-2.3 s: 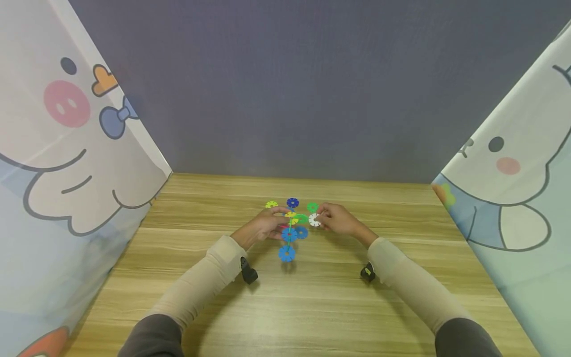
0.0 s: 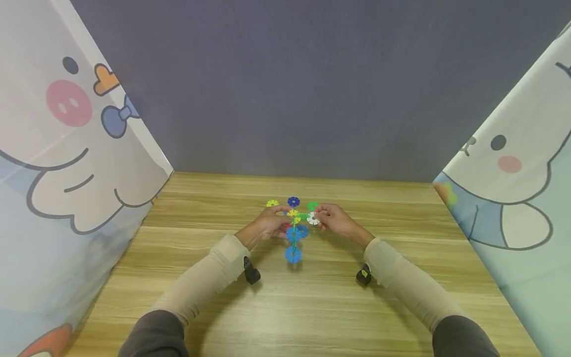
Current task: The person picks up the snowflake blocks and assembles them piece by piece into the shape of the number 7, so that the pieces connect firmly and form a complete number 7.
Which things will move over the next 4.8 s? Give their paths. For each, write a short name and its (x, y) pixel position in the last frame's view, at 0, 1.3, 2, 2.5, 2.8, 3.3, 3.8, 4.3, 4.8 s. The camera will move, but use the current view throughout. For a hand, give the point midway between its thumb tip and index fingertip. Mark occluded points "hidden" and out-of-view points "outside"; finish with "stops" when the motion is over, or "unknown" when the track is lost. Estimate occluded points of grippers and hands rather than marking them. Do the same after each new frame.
left hand: (292, 217) (295, 218) (297, 218) (296, 218) (295, 219) (300, 213) (309, 223) stops

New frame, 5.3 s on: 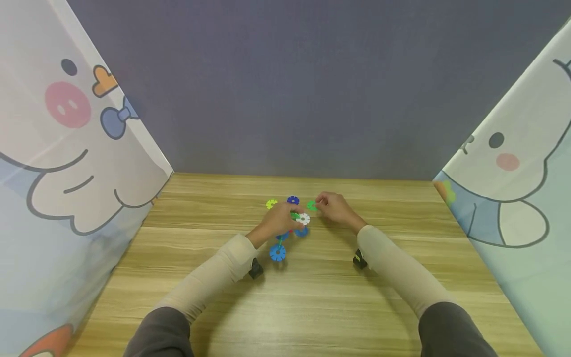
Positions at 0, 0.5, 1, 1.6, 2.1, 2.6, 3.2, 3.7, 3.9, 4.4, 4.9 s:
right hand: (316, 205) (314, 203) (312, 205) (317, 206) (317, 209) (317, 213) (315, 221) (313, 223) stops

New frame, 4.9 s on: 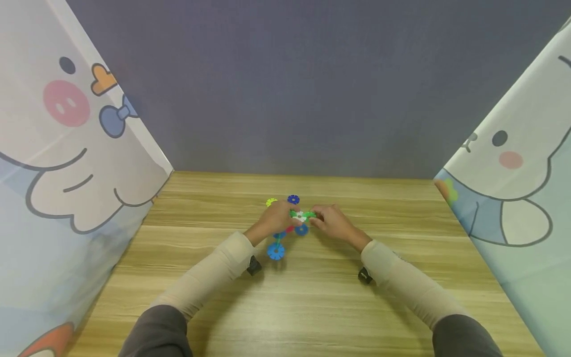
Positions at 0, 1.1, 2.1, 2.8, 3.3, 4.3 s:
multicolored snowflake block assembly: (280, 233) (269, 237) stops
green snowflake block: (308, 214) (304, 215) (297, 220) (292, 221) (293, 221) (297, 221)
right hand: (310, 223) (304, 223) (303, 228) (300, 232) (306, 230) (306, 224)

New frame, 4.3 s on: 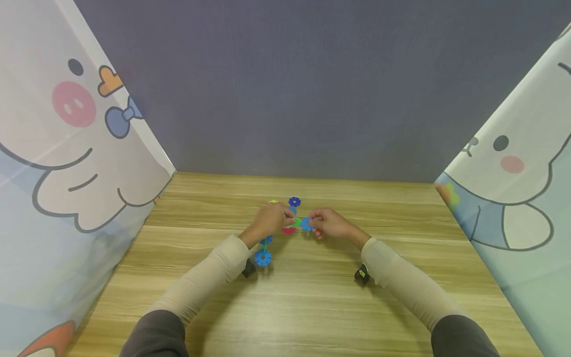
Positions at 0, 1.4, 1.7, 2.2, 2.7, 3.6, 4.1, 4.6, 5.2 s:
dark blue snowflake block: (294, 201) (294, 201) (294, 201) (294, 201) (294, 201) (296, 201) (299, 203) (305, 205) (312, 213)
right hand: (307, 225) (304, 227) (306, 219) (303, 209) (299, 202) (297, 204) (301, 206) (306, 209) (312, 219)

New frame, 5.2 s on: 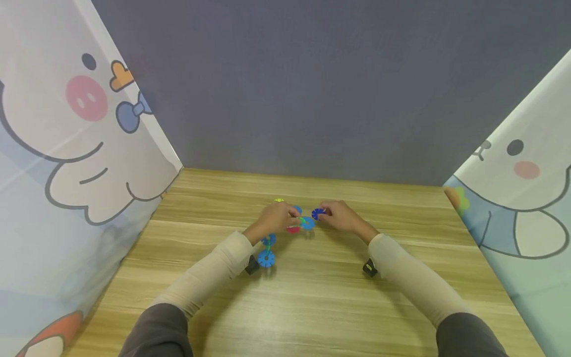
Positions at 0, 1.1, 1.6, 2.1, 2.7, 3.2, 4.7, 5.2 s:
multicolored snowflake block assembly: (269, 239) (271, 237) (271, 238) (271, 238) (267, 238) (267, 237) (270, 252) (264, 251)
light blue snowflake block: (308, 223) (308, 220) (309, 220) (309, 219) (307, 222) (305, 220) (299, 219) (292, 215)
dark blue snowflake block: (319, 213) (322, 219) (322, 218) (319, 217) (316, 219) (316, 217) (305, 215) (296, 212)
right hand: (318, 219) (321, 224) (320, 225) (317, 225) (313, 226) (314, 224) (304, 221) (305, 221)

